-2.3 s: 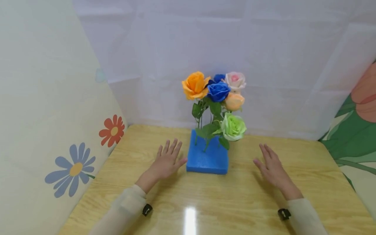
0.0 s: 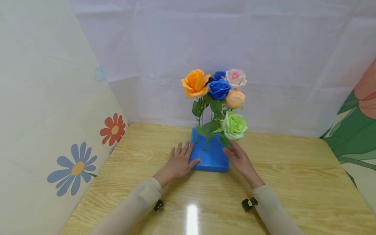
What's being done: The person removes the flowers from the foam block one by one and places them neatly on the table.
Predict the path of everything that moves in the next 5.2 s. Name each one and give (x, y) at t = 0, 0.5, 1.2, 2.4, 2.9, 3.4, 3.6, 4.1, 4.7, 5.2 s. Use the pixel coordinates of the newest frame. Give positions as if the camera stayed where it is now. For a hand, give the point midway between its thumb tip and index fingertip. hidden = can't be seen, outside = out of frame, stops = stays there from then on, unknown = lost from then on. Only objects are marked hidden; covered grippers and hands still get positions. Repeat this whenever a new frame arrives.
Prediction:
light green rose: (234, 126) (234, 126) (234, 127) (230, 118) (242, 111) (268, 110) (275, 109) (276, 106) (260, 112) (253, 118)
right hand: (212, 142) (204, 141) (196, 141) (195, 139) (208, 143) (226, 145) (232, 146) (238, 149) (236, 156) (232, 157)

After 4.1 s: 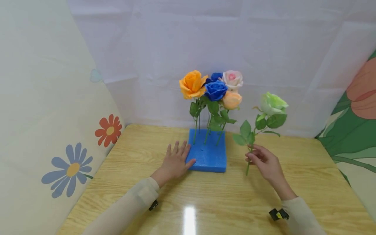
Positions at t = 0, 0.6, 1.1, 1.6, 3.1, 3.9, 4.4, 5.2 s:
light green rose: (272, 107) (257, 113) (249, 118) (244, 123) (231, 133) stops
right hand: (235, 150) (233, 156) (229, 157) (226, 157) (225, 160) (219, 142) (215, 133) (209, 132)

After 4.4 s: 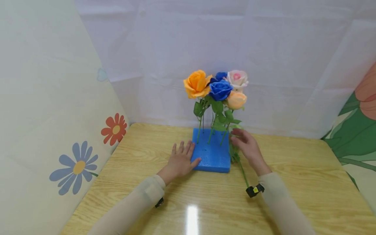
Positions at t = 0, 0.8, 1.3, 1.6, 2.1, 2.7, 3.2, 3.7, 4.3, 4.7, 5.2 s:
peach rose: (237, 101) (237, 101) (237, 100) (237, 101) (243, 92) (255, 91) (265, 97) (264, 102) (258, 111) (257, 114) (255, 120)
right hand: (219, 133) (212, 132) (212, 132) (212, 133) (217, 130) (227, 135) (240, 142) (245, 148) (246, 154) stops

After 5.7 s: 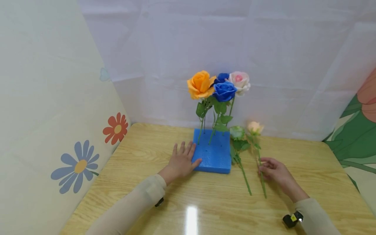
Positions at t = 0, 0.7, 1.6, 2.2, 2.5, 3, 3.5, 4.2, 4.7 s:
right hand: (246, 162) (242, 166) (241, 165) (240, 154) (236, 149) (228, 144) (219, 140) (208, 137) (202, 134)

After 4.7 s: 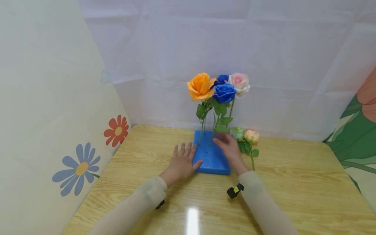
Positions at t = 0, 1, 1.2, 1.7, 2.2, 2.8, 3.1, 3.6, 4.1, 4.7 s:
blue rose: (224, 93) (226, 100) (232, 89) (228, 80) (242, 88) (260, 94) (261, 98) (265, 112) (268, 118) (266, 115)
right hand: (202, 135) (200, 134) (202, 130) (208, 129) (218, 137) (236, 148) (243, 150) (249, 156) (252, 161) (255, 160)

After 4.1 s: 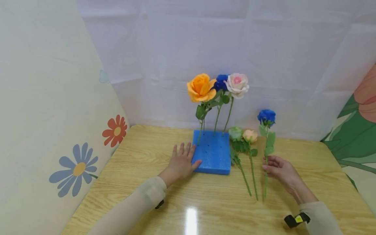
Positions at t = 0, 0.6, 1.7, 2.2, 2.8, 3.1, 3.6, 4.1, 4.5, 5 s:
blue rose: (267, 117) (264, 115) (266, 129) (265, 134) stops
right hand: (250, 160) (253, 160) (257, 167) (255, 170) (255, 170) (256, 169) (253, 161) (244, 154) (238, 145) (231, 139)

